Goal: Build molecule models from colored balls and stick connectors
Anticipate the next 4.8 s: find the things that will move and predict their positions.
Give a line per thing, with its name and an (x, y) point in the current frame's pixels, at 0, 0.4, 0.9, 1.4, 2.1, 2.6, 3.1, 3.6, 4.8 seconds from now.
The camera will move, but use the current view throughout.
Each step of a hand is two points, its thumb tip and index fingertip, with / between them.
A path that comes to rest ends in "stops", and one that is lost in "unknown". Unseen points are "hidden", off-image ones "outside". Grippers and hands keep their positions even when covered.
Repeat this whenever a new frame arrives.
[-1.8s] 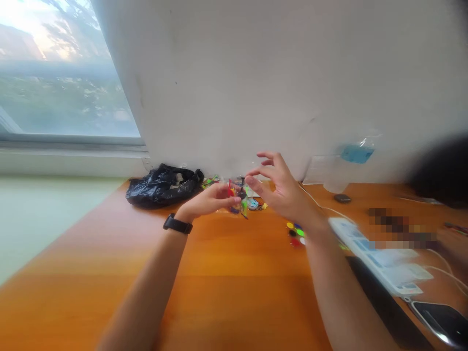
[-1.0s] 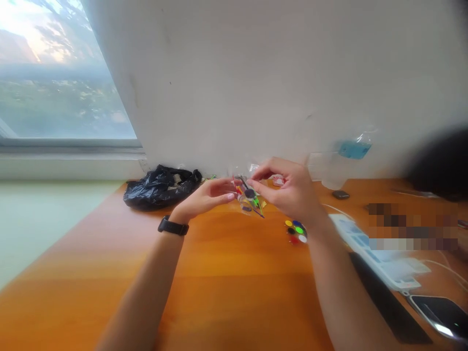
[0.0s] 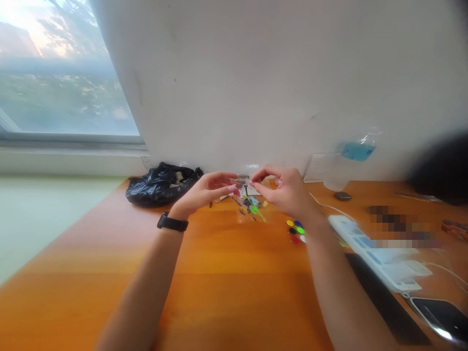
clear plastic bag of colored pieces: (249, 202) (246, 196) (248, 197) (243, 195) (240, 200) (236, 200) (238, 202) (242, 213) (241, 207)
red stick with red disc: (240, 178) (239, 171) (238, 178) (244, 178) (258, 181) (249, 197) (249, 201) (248, 218) (251, 206)
left hand: (238, 188)/(241, 179) (225, 169)/(235, 173) (231, 174)/(239, 178) (233, 173)/(236, 176) (236, 173)/(238, 177) (236, 169)/(238, 175) (238, 169)/(239, 176) (250, 181)/(248, 190) (248, 175)/(249, 183)
right hand: (254, 182)/(252, 186) (256, 174)/(254, 177) (253, 179)/(252, 182) (253, 174)/(252, 175) (269, 166)/(269, 173) (256, 178)/(255, 182) (263, 182)/(249, 185) (268, 193)/(254, 198) (260, 189)/(261, 198)

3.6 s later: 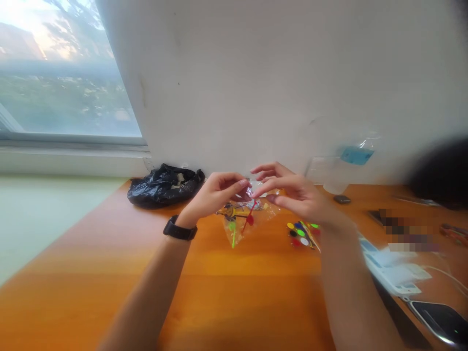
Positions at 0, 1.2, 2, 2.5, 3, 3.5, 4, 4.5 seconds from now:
clear plastic bag of colored pieces: (244, 214) (243, 208) (264, 217) (255, 212) (256, 206) (251, 216) (251, 207) (249, 197)
red stick with red disc: (249, 219) (252, 208) (275, 220) (263, 216) (266, 205) (260, 216) (262, 210) (257, 202)
left hand: (252, 183)/(250, 192) (250, 177)/(251, 185) (225, 159)/(237, 164) (249, 192)/(249, 162) (247, 178)/(242, 180) (240, 175)/(238, 170) (234, 175)/(238, 176) (246, 173)/(241, 170)
right hand: (269, 195)/(256, 200) (262, 191)/(262, 200) (271, 194)/(276, 198) (262, 198)/(264, 200) (266, 184)/(264, 186) (267, 176)/(261, 173) (277, 173)/(272, 177) (286, 159)/(270, 157)

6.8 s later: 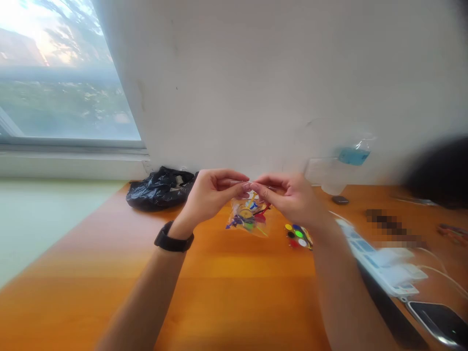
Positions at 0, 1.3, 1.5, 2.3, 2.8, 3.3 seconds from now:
clear plastic bag of colored pieces: (248, 212) (252, 218) (252, 217) (247, 212) (270, 202) (244, 204)
left hand: (255, 188)/(249, 184) (234, 185)/(239, 182) (233, 180)/(240, 185) (240, 187)/(232, 195) (213, 167)/(209, 181) (215, 180)/(208, 191)
right hand: (253, 190)/(251, 193) (267, 185)/(263, 183) (273, 183)/(264, 185) (256, 188)/(253, 192) (271, 190)/(274, 191) (249, 192)/(252, 192)

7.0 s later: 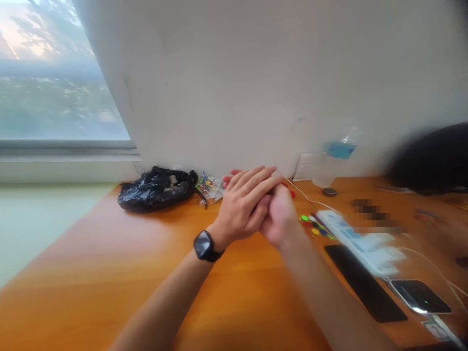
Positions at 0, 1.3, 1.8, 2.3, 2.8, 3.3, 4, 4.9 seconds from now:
green stick: hidden (297, 221) (297, 221) (297, 221) (297, 221) (297, 221) (287, 221) (255, 219)
bunch of colored discs: hidden (271, 248) (226, 244) (224, 244) hidden hidden (231, 248) (223, 234)
bunch of colored sticks: hidden (311, 232) (300, 226) (296, 225) (297, 226) (295, 226) (281, 229) (258, 224)

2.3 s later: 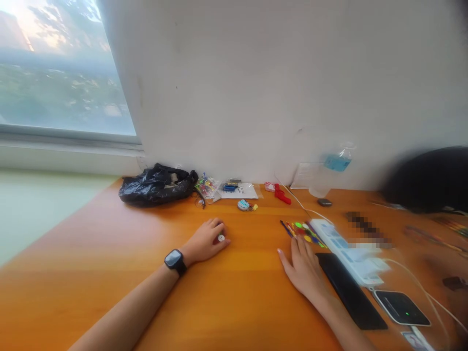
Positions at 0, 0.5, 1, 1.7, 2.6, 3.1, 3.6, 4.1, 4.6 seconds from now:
green disc: hidden hidden hidden hidden (221, 228) (220, 226) (220, 224) (253, 251) (236, 233)
green stick: (290, 227) (290, 227) (290, 227) (281, 226) (250, 221) (254, 220) stops
bunch of colored discs: (221, 237) hidden hidden (223, 239) (221, 230) (221, 229) (210, 224) stops
bunch of colored sticks: (288, 228) (289, 229) (287, 229) (273, 230) (253, 223) (255, 224) stops
left hand: (228, 240)/(225, 237) (232, 247)/(229, 242) (231, 247)/(229, 241) (230, 243)/(228, 238) (225, 238)/(231, 220) (222, 230)/(222, 225) (225, 225)/(222, 223) (254, 255)/(258, 248) (241, 236)/(240, 233)
right hand: (282, 250)/(293, 238) (282, 249)/(292, 237) (281, 248)/(290, 235) (276, 249)/(276, 233) (253, 226)/(247, 223) (259, 223)/(257, 223) (262, 221)/(261, 224) stops

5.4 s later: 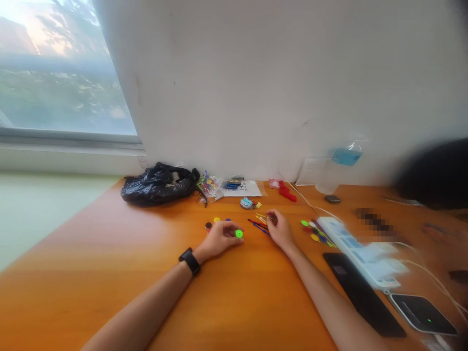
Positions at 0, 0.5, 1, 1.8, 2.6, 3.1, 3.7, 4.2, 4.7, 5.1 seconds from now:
green stick: (262, 215) (263, 209) (232, 230) (240, 231) (240, 233) (240, 232) (241, 233) (241, 228) (237, 223) (239, 224)
left hand: (248, 241)/(243, 235) (244, 232)/(242, 227) (248, 235)/(245, 230) (247, 236)/(245, 234) (245, 236)/(245, 235) (242, 233)/(243, 230) (243, 228)/(240, 231) (240, 225)/(237, 227) (240, 226)/(237, 226) (240, 226)/(237, 223)
right hand: (268, 217)/(266, 215) (267, 214)/(264, 215) (245, 230)/(241, 226) (244, 233)/(242, 234) (244, 235)/(245, 236) (243, 234)/(244, 235) (250, 226)/(250, 212) (258, 218)/(249, 215) (242, 235)/(238, 226) (258, 215)/(258, 240)

